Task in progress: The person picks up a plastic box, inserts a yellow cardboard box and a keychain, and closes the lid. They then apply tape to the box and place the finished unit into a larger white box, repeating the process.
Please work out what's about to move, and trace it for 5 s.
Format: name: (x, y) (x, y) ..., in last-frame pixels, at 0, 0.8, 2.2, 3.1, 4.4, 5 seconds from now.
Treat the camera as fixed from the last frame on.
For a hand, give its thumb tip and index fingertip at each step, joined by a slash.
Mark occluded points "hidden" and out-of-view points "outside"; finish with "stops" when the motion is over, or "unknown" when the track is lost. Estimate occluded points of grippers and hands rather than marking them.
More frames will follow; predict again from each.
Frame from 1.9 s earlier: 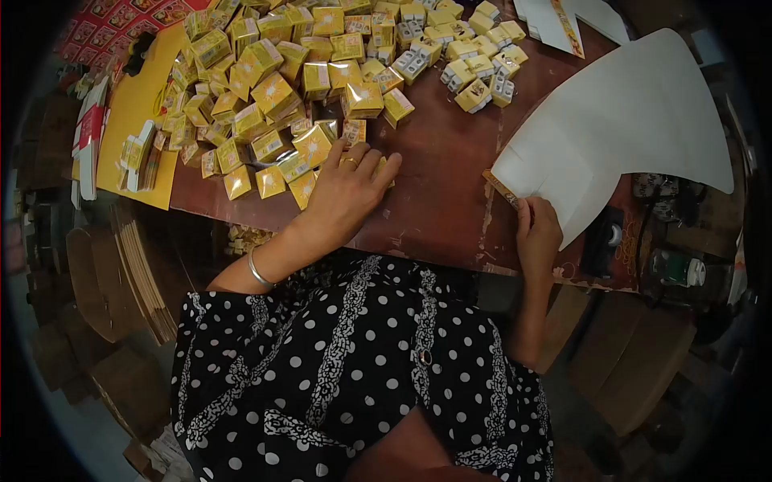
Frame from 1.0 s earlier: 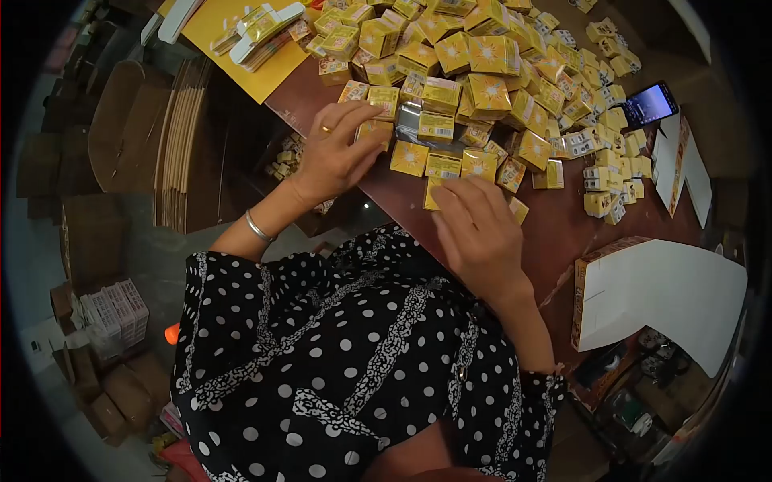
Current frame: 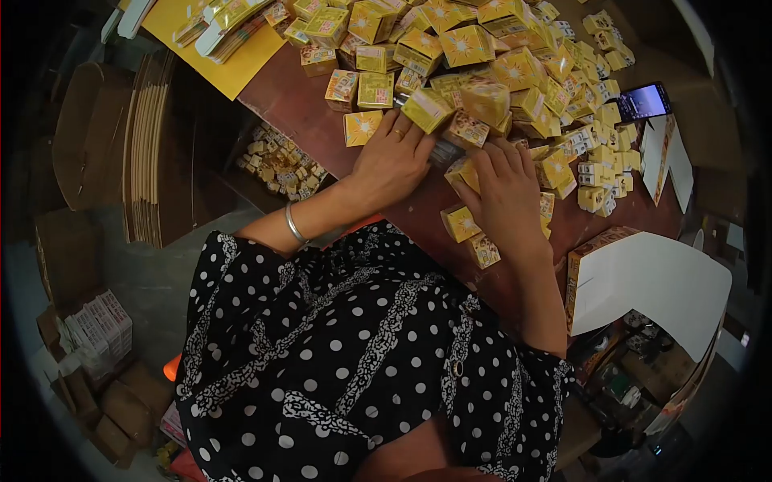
clear plastic box: hidden hidden (475, 183) (523, 208) (529, 266) (470, 192)
small yellow cardboard box: (460, 223) hidden (494, 249) stops
left hand: (427, 164)/(433, 129) (454, 125)/(447, 96) (461, 170)/(481, 135) (531, 199)/(555, 189) (509, 267)/(527, 229) (480, 182)/(487, 164)
right hand: (464, 181)/(472, 152) (444, 209)/(438, 160) (503, 225)/(523, 184) (557, 224)/(563, 208) (595, 281)/(596, 261) (507, 300)/(525, 280)

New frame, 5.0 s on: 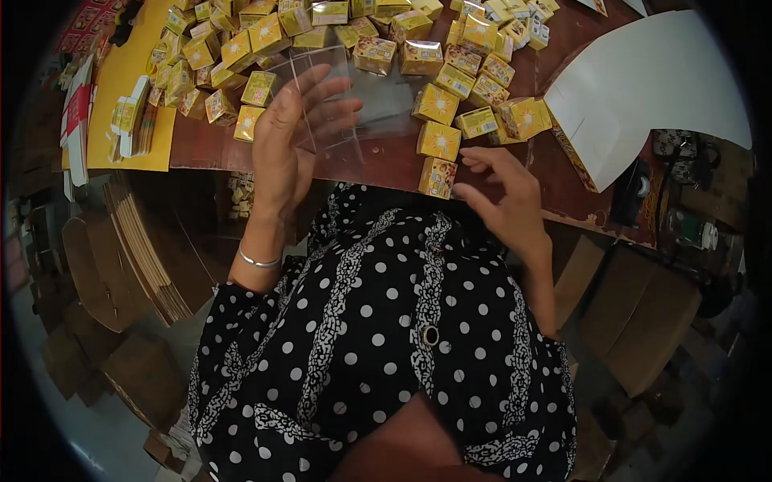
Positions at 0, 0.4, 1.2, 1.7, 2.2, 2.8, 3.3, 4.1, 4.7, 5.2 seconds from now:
clear plastic box: (323, 102) (335, 122) (405, 172) (415, 182) (423, 183) (434, 184) (468, 193) (456, 205) (465, 209) (471, 205)
small yellow cardboard box: (438, 178) (452, 178) (523, 180) (529, 174) (532, 179) (526, 182) (561, 203) (495, 202) (472, 200) (475, 199)
left hand: (286, 88)/(324, 70) (322, 115)/(334, 81) (406, 192)/(401, 127) (415, 207)/(407, 135) unknown
right hand: (465, 181)/(472, 149) (451, 203)/(464, 159) (540, 188)/(529, 170) (528, 190)/(550, 162) (526, 189)/(553, 151) (529, 189)/(543, 185) (555, 226)/(587, 204) (500, 217)/(515, 196) (490, 192)/(500, 197) (470, 230)/(500, 163)

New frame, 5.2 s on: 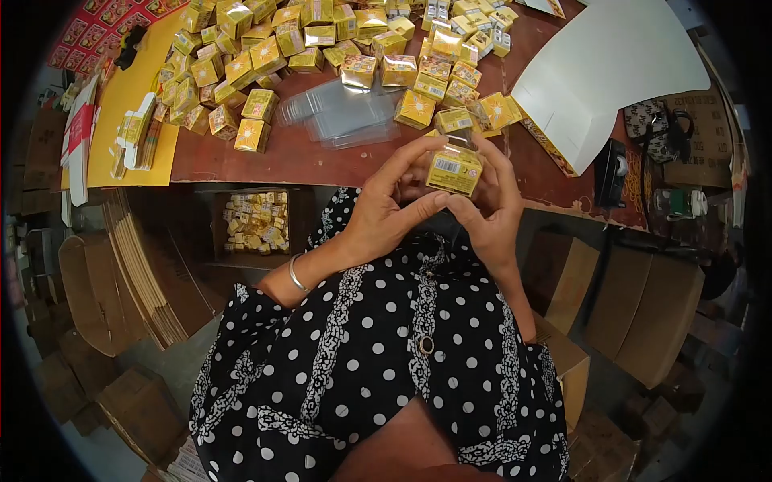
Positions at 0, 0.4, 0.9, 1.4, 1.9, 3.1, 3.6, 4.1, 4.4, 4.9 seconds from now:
clear plastic box: (452, 178) (443, 199) (431, 182) (435, 187) (438, 186) (412, 172) (389, 155) (376, 135) (397, 146) (409, 210)
small yellow cardboard box: (455, 171) (445, 193) (428, 173) (434, 178) (439, 178) (389, 162) (388, 165) (379, 142) (398, 154) (407, 230)
pale yellow toy keychain: hidden hidden hidden hidden hidden hidden (481, 40) (498, 33) (532, 67) (511, 130)
left hand: (446, 199)/(441, 138) (438, 206)/(443, 169) (437, 197)/(421, 141) (439, 200)/(426, 139) (440, 200)/(428, 139) (396, 183)/(397, 111) (386, 183)/(386, 134) (377, 159)/(367, 111) (395, 173)/(382, 114) (366, 226)/(420, 155)
right hand: (453, 193)/(472, 137) (452, 189)/(453, 166) (445, 180)/(451, 174) (446, 161)/(452, 160) (451, 155)/(458, 159) (447, 200)/(443, 146) (487, 48)/(489, 33) (509, 52)/(508, 15) (533, 98)/(551, 41) (515, 165)/(532, 99)

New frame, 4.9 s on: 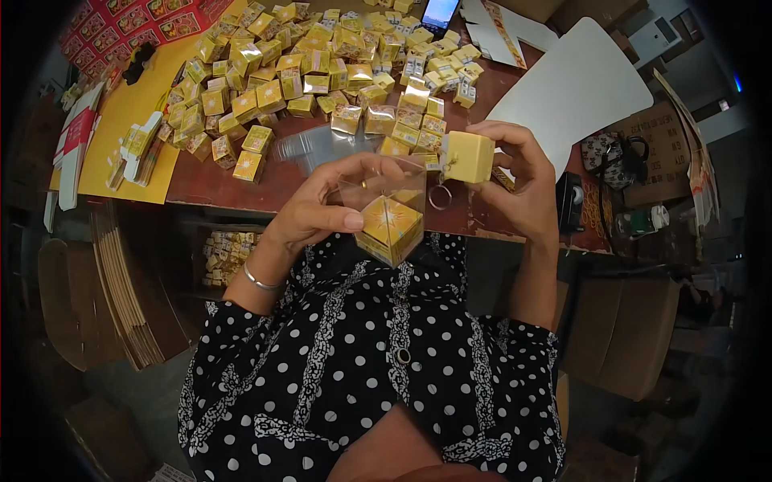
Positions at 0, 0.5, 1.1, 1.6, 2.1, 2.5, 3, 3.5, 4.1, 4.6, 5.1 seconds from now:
clear plastic box: (391, 213) (411, 210) (398, 189) (412, 210) (413, 195) (413, 200) (413, 197) (413, 197) (412, 190) (397, 256) (390, 269)
small yellow cardboard box: (390, 229) (411, 224) (393, 195) (408, 220) (408, 222) hidden hidden hidden (407, 222) (392, 275) (387, 283)
pale yellow toy keychain: (467, 158) (432, 159) (480, 152) (433, 163) (411, 191) (414, 196) (415, 192) (414, 192) (413, 186) (400, 245) (392, 261)
left hand: (361, 219)/(399, 177) (369, 214)/(420, 167) (391, 211)/(390, 163) (403, 231)/(405, 177) (404, 222)/(396, 167) (415, 229)/(406, 173) (410, 225)/(402, 168) (411, 227)/(402, 167) (409, 213)/(389, 147) (391, 253)/(398, 223) (387, 255)/(387, 244)
right hand: (471, 185)/(481, 133) (450, 190)/(468, 157) (485, 176)/(507, 141) (448, 189)/(456, 148) (431, 199)/(439, 158) (431, 201)/(433, 184) (438, 190)/(435, 182) (438, 188)/(436, 181) (437, 191)/(434, 148) (409, 256)/(413, 223) (408, 262)/(415, 247)

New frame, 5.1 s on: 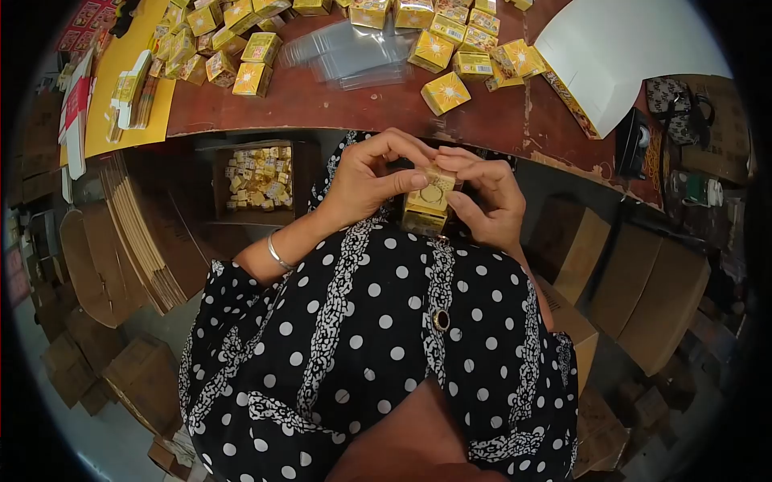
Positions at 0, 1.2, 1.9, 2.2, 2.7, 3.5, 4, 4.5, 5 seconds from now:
clear plastic box: (428, 199) (427, 203) (461, 184) (465, 185) (450, 194) (451, 174) (473, 179) (467, 184) (467, 192)
small yellow cardboard box: (423, 218) (424, 220) (453, 204) (458, 207) (443, 216) (443, 201) (465, 204) (458, 209) (459, 216)
pale yellow toy keychain: (431, 189) (428, 195) (463, 174) (467, 177) (452, 185) (452, 167) (474, 174) (468, 177) (469, 185)
left hand: (425, 182)/(425, 166) (415, 203)/(434, 173) (442, 174)/(459, 155) (451, 175)/(470, 147) (438, 186)/(458, 157) (433, 164)/(436, 148) (459, 168)/(461, 153) (452, 171)/(456, 154) (453, 177)/(458, 160)
right hand: (452, 191)/(462, 172) (448, 193)/(449, 179) (664, 175)/(657, 171) (518, 174)/(518, 165) (484, 183)/(490, 167) (663, 167)/(659, 162) (646, 163)/(642, 169) (650, 174)/(645, 179) (641, 180)/(636, 182)

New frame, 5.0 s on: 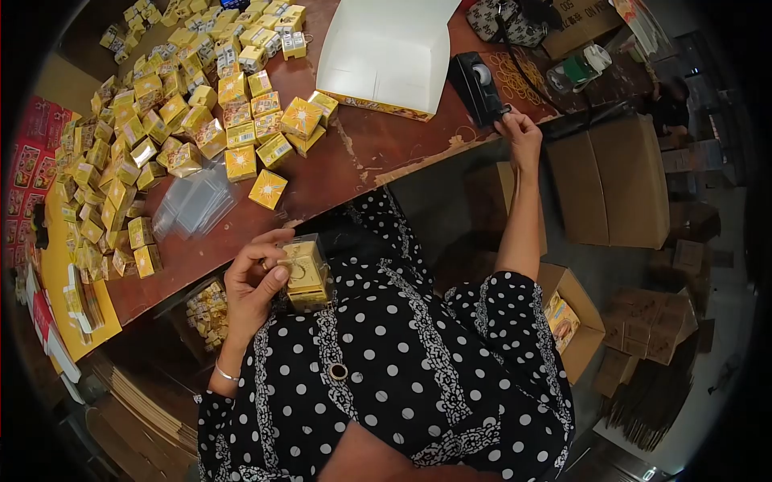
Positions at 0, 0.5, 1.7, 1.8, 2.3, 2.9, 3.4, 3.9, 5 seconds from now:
clear plastic box: (305, 272) (281, 218) (279, 218) (277, 216) (293, 207) (319, 244) (316, 230) (310, 223) (285, 212)
small yellow cardboard box: (310, 295) (290, 242) (294, 244) (292, 242) (303, 237) (315, 247) (316, 225) (310, 217) (292, 207)
pale yellow toy keychain: (303, 266) (277, 212) (275, 207) (273, 207) (289, 198) (335, 232) (319, 256) (315, 250) (265, 231)
left hand: (286, 270)/(282, 255) (282, 243)/(274, 225) (291, 235)/(272, 214) (285, 231)/(265, 211) (287, 232)/(270, 212) (317, 274)/(308, 208) (317, 259)/(308, 208) (314, 252)/(297, 192) (296, 240)/(257, 200)
right hand: (506, 113)/(503, 118) (434, 170)/(427, 165) (300, 209)/(287, 198) (301, 214)/(278, 193) (288, 212)/(292, 150) (338, 249)/(305, 181) (502, 96)/(501, 105) (513, 108)/(510, 112) (317, 222)/(330, 150)

